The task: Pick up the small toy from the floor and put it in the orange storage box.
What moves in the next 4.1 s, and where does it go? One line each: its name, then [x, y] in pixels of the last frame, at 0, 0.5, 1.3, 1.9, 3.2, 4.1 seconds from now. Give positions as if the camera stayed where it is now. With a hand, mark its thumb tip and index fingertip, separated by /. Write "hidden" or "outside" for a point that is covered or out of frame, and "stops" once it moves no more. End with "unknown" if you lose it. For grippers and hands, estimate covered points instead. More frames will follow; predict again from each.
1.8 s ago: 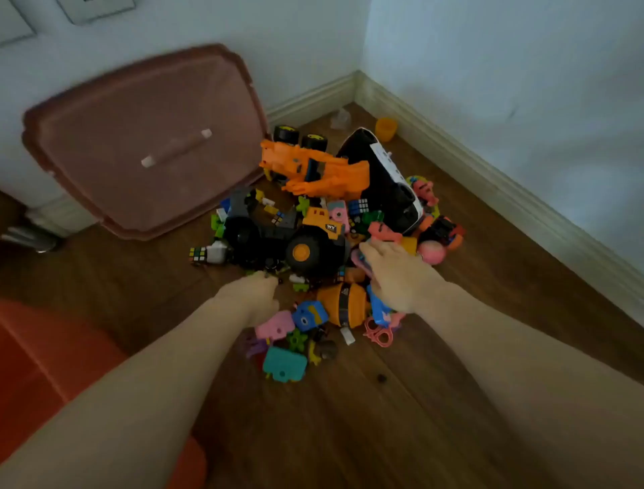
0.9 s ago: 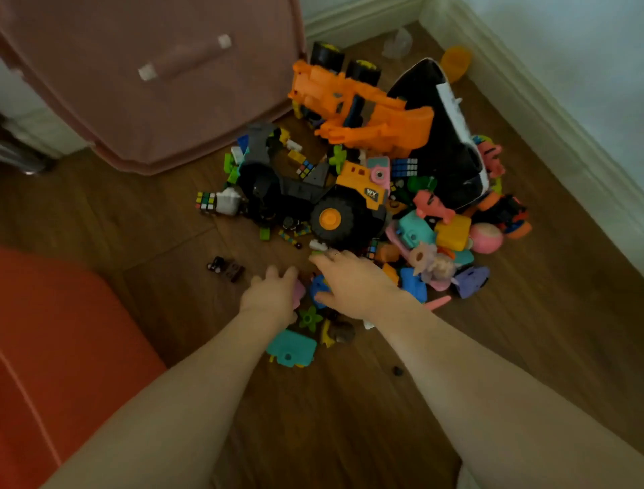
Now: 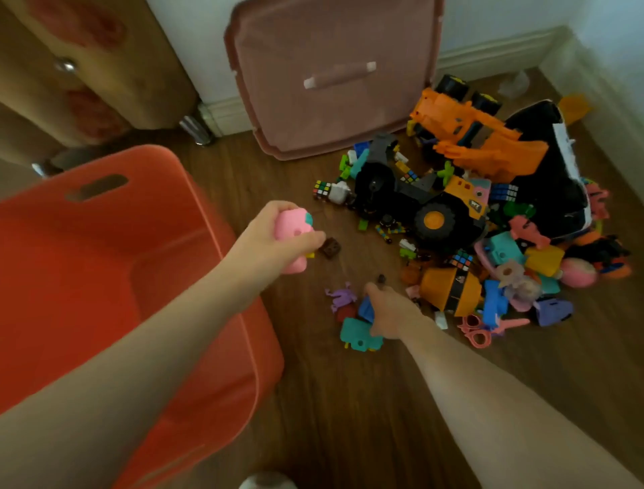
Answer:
pink toy camera: [293, 235] [146, 270] [242, 339] stops
blue toy camera: [367, 310] [309, 231] [194, 291] stops
teal toy camera: [361, 335] [361, 335] [361, 335] [352, 337] [220, 356] [220, 356]
bunch of small purple, red and green toys: [343, 301] [343, 301] [343, 301] [367, 299] [207, 250] [172, 317]
left hand: [325, 230]/[307, 207] [189, 252]/[155, 238] [271, 240]/[283, 217] [356, 356]/[342, 302] [211, 333]/[158, 299] [384, 301]/[385, 279]
right hand: [375, 327]/[367, 297] [259, 242]/[268, 219] [352, 267]/[341, 258] [379, 302]/[363, 286] [159, 273]/[158, 236] [403, 319]/[392, 283]

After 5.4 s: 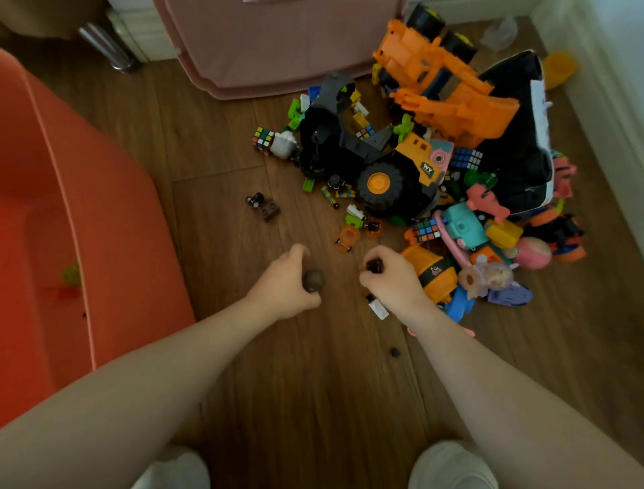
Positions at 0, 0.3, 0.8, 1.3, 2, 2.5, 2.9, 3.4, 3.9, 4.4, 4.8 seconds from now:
small round brown toy: [313, 280] [286, 275] [301, 273] [317, 272] [105, 362] stops
small pink and black toy pieces: [374, 266] [396, 256] [389, 263] [370, 284] [236, 291] [98, 298] stops
small white and black block: [377, 308] [377, 308] [377, 308] [377, 308] [377, 308] [377, 308] [365, 300] [361, 293] [355, 286] [350, 277] [140, 215]
left hand: [320, 293]/[311, 256] [294, 286]/[280, 280] [308, 301]/[295, 266] [329, 277]/[328, 274] [63, 288]/[74, 271] [280, 288]/[303, 262] [322, 262]/[319, 232] [342, 239]/[365, 207] [321, 247]/[329, 228] [340, 229]/[328, 236] [16, 241]/[31, 263]
right hand: [363, 273]/[360, 268] [394, 268]/[395, 254] [391, 267]/[381, 259] [353, 266]/[349, 287] outside [371, 259]/[357, 266] [365, 306]/[365, 277] [367, 271]/[365, 269] [348, 280]/[352, 275] [336, 262]/[326, 257] [56, 192]/[26, 218]

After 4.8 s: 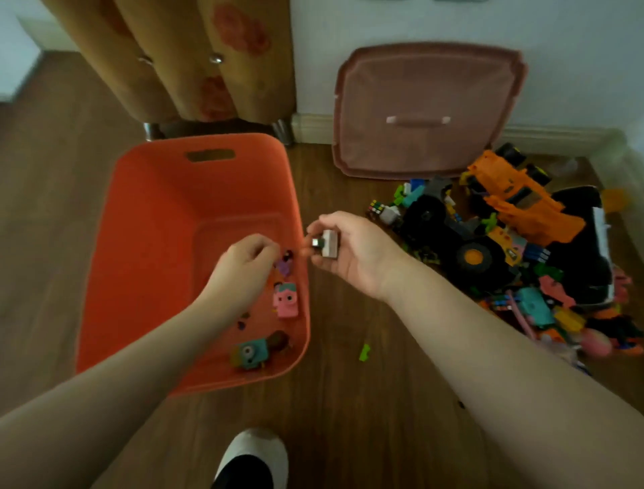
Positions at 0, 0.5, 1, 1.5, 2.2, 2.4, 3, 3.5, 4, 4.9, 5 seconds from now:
small white and black block: [327, 243] [279, 272] [238, 296] stops
pink toy scissors: [501, 390] [501, 390] [501, 390] [501, 390] [477, 384] [464, 388] [347, 236] [299, 257] [263, 274] stops
small orange and black figure: [454, 294] [454, 294] [454, 294] [454, 294] [410, 275] [392, 267] [306, 230] hidden hidden hidden hidden
left hand: [275, 243]/[282, 257] [300, 260]/[309, 220] [376, 350]/[407, 331] [394, 352]/[400, 351] [438, 320]/[446, 304] [444, 347]/[427, 330] [324, 226]/[323, 221] [271, 256]/[278, 239] [409, 271]/[408, 248] [371, 238]/[375, 212] [371, 246]/[371, 222]
right hand: [318, 221]/[309, 232] [378, 234]/[369, 236] [468, 382]/[460, 379] [461, 398]/[457, 390] [470, 385]/[486, 385] [472, 354]/[472, 375] [351, 207]/[343, 210] [300, 228]/[286, 220] [428, 280]/[428, 266] [405, 285]/[413, 255] [404, 278]/[410, 253]

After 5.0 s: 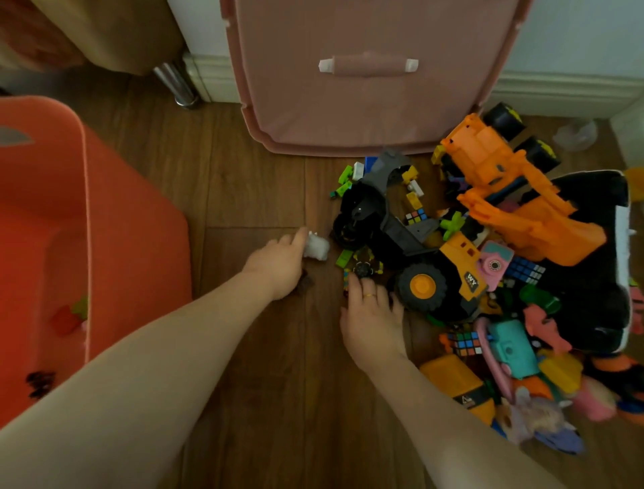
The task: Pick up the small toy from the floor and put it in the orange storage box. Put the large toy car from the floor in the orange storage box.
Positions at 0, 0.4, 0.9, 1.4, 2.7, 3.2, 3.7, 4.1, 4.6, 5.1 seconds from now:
mini puzzle cube: hidden hidden hidden [268, 291] [82, 361] [82, 361] [82, 361] [82, 361] [82, 361] hidden
small white animal figure: [316, 246] [316, 246] [316, 246] [316, 246] [316, 246] [315, 258] [315, 269] [321, 283] [27, 236] outside
small brown block toy: [303, 281] [303, 281] [303, 281] hidden [38, 309] hidden hidden hidden hidden hidden
large black and yellow toy truck: [411, 248] [411, 248] [411, 248] [411, 248] [411, 248] [411, 248] [386, 240] [374, 269] [221, 234] [64, 353]
left hand: [299, 258]/[303, 222] [302, 303]/[288, 266] [280, 309]/[270, 303] [244, 271]/[275, 273] outside [291, 304]/[313, 280] [297, 283]/[323, 252] [330, 291]/[315, 282] [22, 216]/[31, 228] outside
right hand: [342, 304]/[353, 267] [335, 300]/[341, 259] [319, 333]/[322, 287] [290, 310]/[293, 290] [29, 357]/[28, 322] [373, 292]/[386, 245] [374, 259]/[400, 219] [374, 268]/[389, 241] [167, 205]/[204, 192] outside

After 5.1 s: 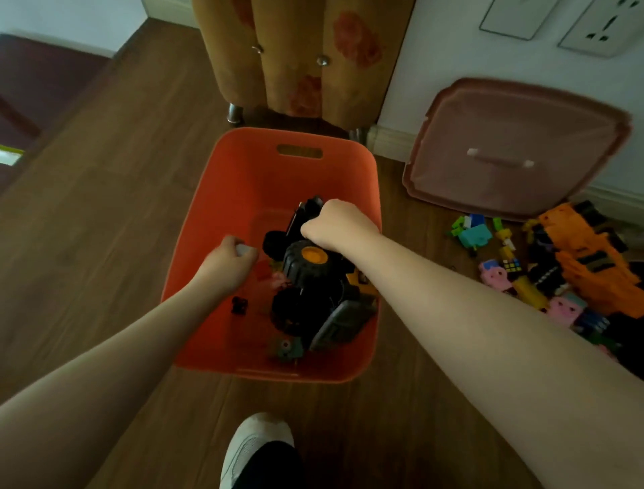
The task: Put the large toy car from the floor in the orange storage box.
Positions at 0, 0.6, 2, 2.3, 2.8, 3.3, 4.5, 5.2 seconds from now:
pink and blue toy camera: [494, 274] [494, 274] [505, 314] [555, 336] hidden hidden [360, 261] hidden
tiny black toy pieces: hidden hidden [474, 306] [484, 319] [475, 319] [469, 306] hidden hidden
left hand: [255, 248]/[245, 245] [416, 259]/[427, 242] [469, 311]/[476, 303] [478, 331]/[491, 321] [480, 326]/[473, 324] [482, 314]/[483, 316] [350, 231]/[364, 216] [485, 375]/[496, 360]
right hand: [309, 226]/[319, 234] [450, 254]/[459, 230] [499, 325]/[499, 297] [534, 329]/[545, 331] [500, 329]/[501, 318] [488, 333]/[494, 333] [421, 226]/[405, 235] [540, 382]/[517, 343]

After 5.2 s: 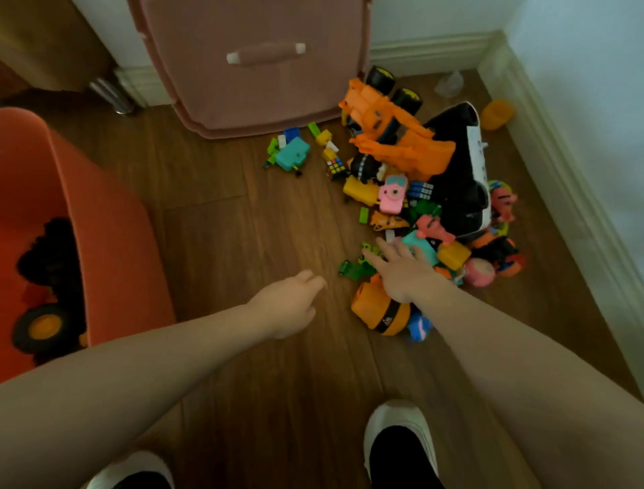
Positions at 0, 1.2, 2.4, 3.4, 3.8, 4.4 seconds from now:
small green and orange toys: [353, 269] [378, 268] [290, 218] [18, 330] [18, 330] hidden
mini puzzle cube with green toy: [394, 274] [394, 274] [337, 230] [24, 270] [24, 270] hidden
orange toy mixer drum: [380, 307] [380, 307] [380, 307] [380, 307] [380, 307] [387, 331]
left hand: [315, 301]/[329, 278] [379, 273]/[383, 251] [295, 182]/[307, 210] [64, 257]/[76, 227] [333, 281]/[352, 260] [376, 339]/[413, 308]
right hand: [389, 273]/[363, 246] [425, 261]/[427, 270] [322, 225]/[325, 215] [135, 237]/[118, 196] [409, 237]/[399, 240] [435, 306]/[432, 251]

